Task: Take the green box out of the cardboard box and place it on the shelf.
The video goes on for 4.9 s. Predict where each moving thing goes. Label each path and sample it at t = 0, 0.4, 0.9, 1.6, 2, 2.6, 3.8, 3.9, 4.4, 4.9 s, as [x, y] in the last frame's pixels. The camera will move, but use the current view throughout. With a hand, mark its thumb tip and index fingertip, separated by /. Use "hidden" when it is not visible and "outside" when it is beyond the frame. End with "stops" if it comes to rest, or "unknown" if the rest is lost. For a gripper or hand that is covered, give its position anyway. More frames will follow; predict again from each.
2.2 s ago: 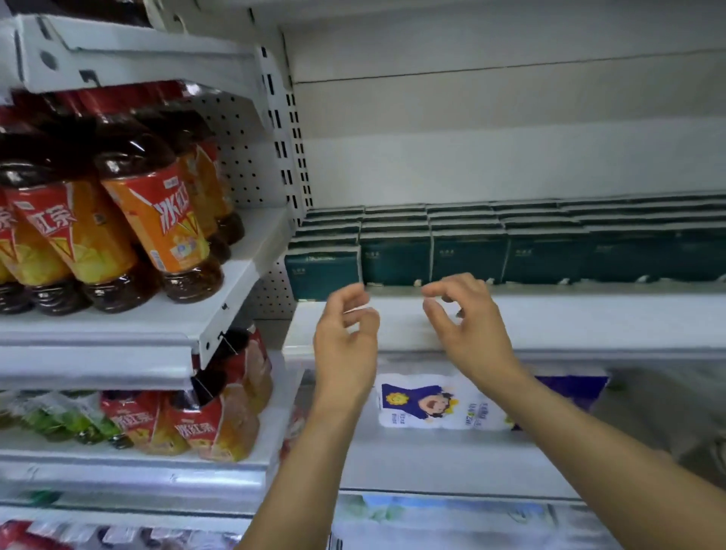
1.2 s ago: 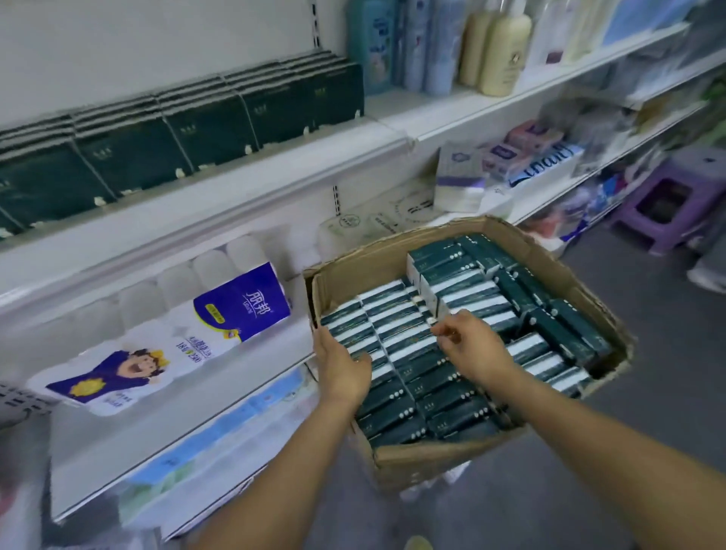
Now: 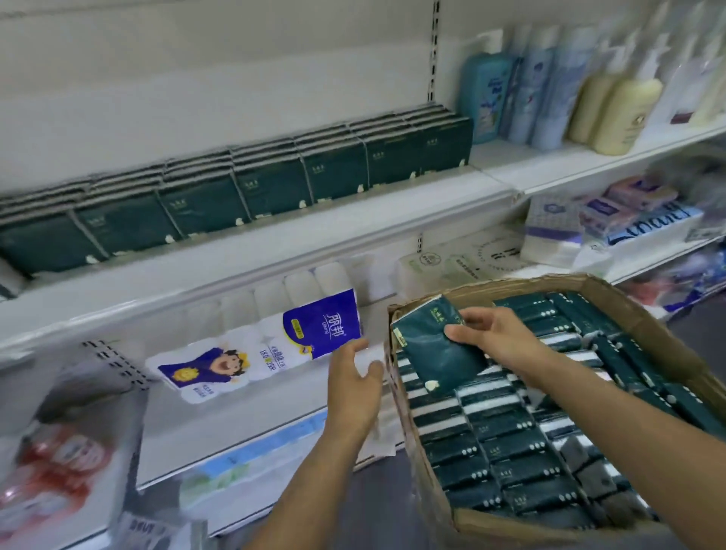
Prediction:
green tissue pack: [440, 344] [258, 306] [35, 259] [46, 260] [51, 257] stops
green tissue pack: [568, 381] [568, 381] [568, 381] [568, 381] [568, 381] [568, 381] [489, 355] [467, 344] [318, 282] [140, 228]
left hand: [376, 361]/[371, 339] [148, 319]/[149, 288] outside outside [41, 257]/[32, 224] [423, 384]/[402, 343] [410, 365]/[403, 348] [390, 357]/[383, 337] [214, 276]/[219, 252] [40, 240]/[12, 192]
right hand: [445, 330]/[440, 324] [244, 291]/[243, 277] outside [9, 246]/[4, 217] [104, 241]/[102, 236] [464, 356]/[456, 354] [500, 334]/[502, 335] [478, 322]/[476, 324] [297, 244]/[307, 240] [93, 209]/[87, 194]

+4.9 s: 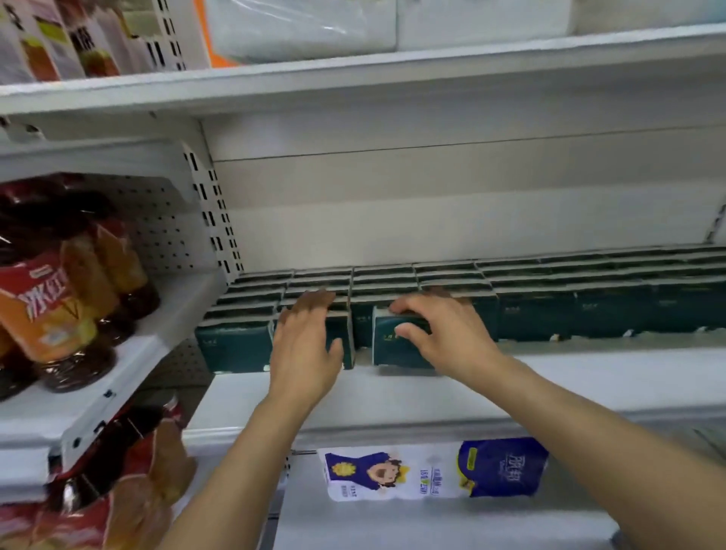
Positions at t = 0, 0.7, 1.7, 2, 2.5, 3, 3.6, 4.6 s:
green tissue pack: [406, 337] [382, 335] stops
green tissue pack: outside outside outside outside outside outside [596, 371] [461, 334]
left hand: [336, 335]/[331, 289] [323, 336]/[326, 288] outside outside outside outside [456, 364]/[471, 331] [383, 329]/[391, 287]
right hand: [396, 321]/[390, 304] [382, 337]/[367, 306] outside outside outside outside [586, 357]/[575, 332] [458, 329]/[452, 300]

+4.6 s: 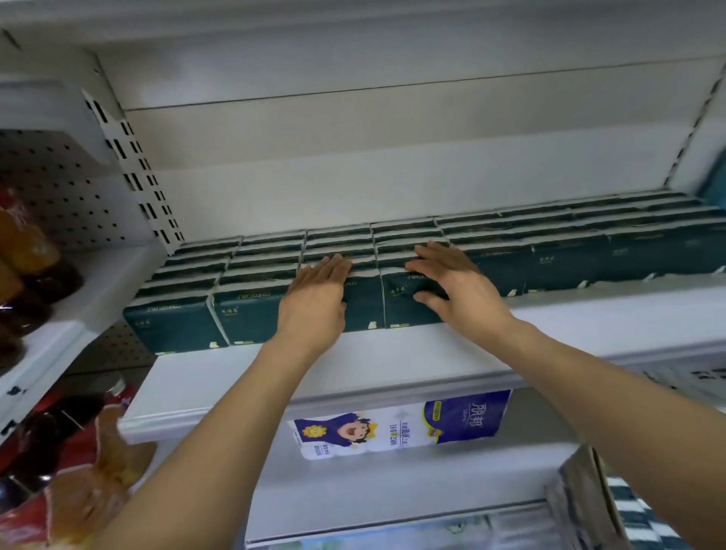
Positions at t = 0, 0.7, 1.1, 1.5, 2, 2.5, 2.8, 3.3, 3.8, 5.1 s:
green tissue pack: outside outside outside outside outside [699, 445] [602, 307] [503, 286] [501, 285] [495, 285]
left hand: [338, 296]/[345, 251] [635, 474]/[617, 434] outside/[642, 505] outside/[653, 508] outside/[666, 528] [628, 482]/[607, 445] [513, 372]/[527, 345] [435, 291]/[440, 250] [467, 286]/[469, 253] outside/[630, 519]
right hand: [417, 292]/[410, 261] [706, 453]/[692, 441] outside outside outside outside [644, 309]/[644, 281] [519, 270]/[506, 254] [523, 275]/[517, 254] outside

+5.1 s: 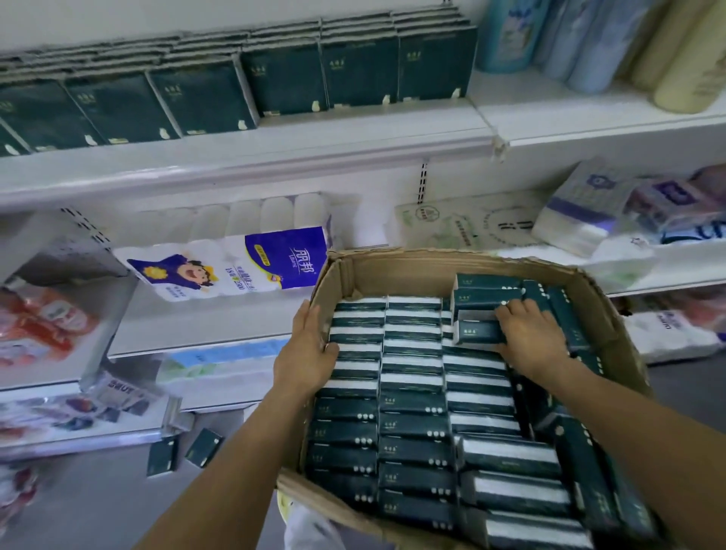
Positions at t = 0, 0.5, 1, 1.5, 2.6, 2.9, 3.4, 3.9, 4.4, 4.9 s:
green tissue pack: [485, 331] [424, 300] [368, 253] [304, 92] [285, 87] stops
green tissue pack: [485, 301] [485, 301] [485, 301] [485, 301] [485, 301] [485, 301] [485, 303] [468, 312] [386, 256] [364, 170]
left hand: [334, 342]/[317, 302] [398, 295]/[405, 307] [341, 278]/[333, 253] [230, 125]/[215, 91] [237, 86]/[240, 39] [307, 197]/[319, 174] [345, 312]/[334, 266] [337, 298]/[335, 280] [364, 264]/[353, 253] [329, 177]/[313, 149]
right hand: [499, 339]/[495, 310] [448, 329]/[445, 298] [399, 242]/[400, 235] [337, 95]/[345, 81] [329, 87]/[337, 75] [394, 135]/[394, 129] [502, 304]/[498, 283] [476, 316]/[477, 298] [398, 301]/[409, 256] [388, 167]/[389, 157]

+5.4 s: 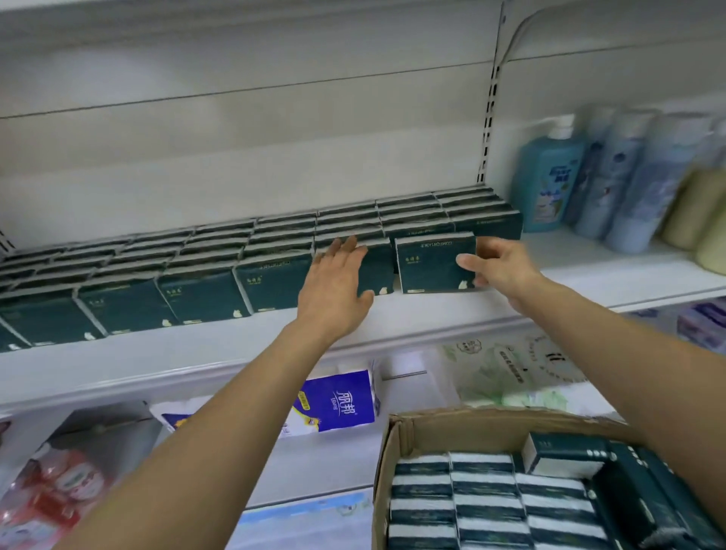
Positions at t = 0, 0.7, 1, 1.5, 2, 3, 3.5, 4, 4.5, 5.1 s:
green tissue pack: outside outside outside outside outside [555, 543] [510, 292] [497, 249] stops
left hand: [371, 285]/[362, 239] [391, 326]/[392, 289] [427, 505]/[421, 464] outside outside [526, 544]/[484, 491] [480, 306]/[462, 274] [435, 283]/[429, 252] [440, 282]/[435, 249] [483, 534]/[468, 501]
right hand: [456, 257]/[458, 245] [463, 292]/[473, 270] [500, 455]/[496, 434] outside outside [588, 523]/[560, 502] [526, 297]/[522, 267] [512, 247]/[503, 224] [509, 252]/[508, 217] [557, 518]/[540, 506]

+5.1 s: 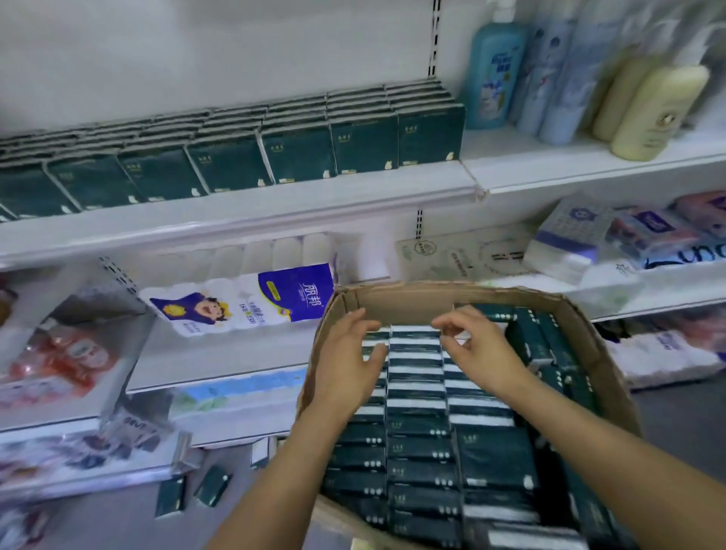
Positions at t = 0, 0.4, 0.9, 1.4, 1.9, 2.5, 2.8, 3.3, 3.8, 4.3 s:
green tissue pack: [495, 457] [483, 447] [472, 453] [414, 398] [259, 342] [59, 256] outside outside outside outside
left hand: [383, 345]/[379, 329] [409, 453]/[408, 432] [413, 478]/[411, 460] [348, 425]/[350, 411] [131, 372]/[136, 358] outside outside outside outside outside
right hand: [442, 337]/[430, 328] [496, 470]/[487, 427] [487, 494]/[499, 450] [424, 426]/[428, 416] [230, 363]/[236, 337] [20, 263]/[24, 236] outside outside outside [0, 219]/outside

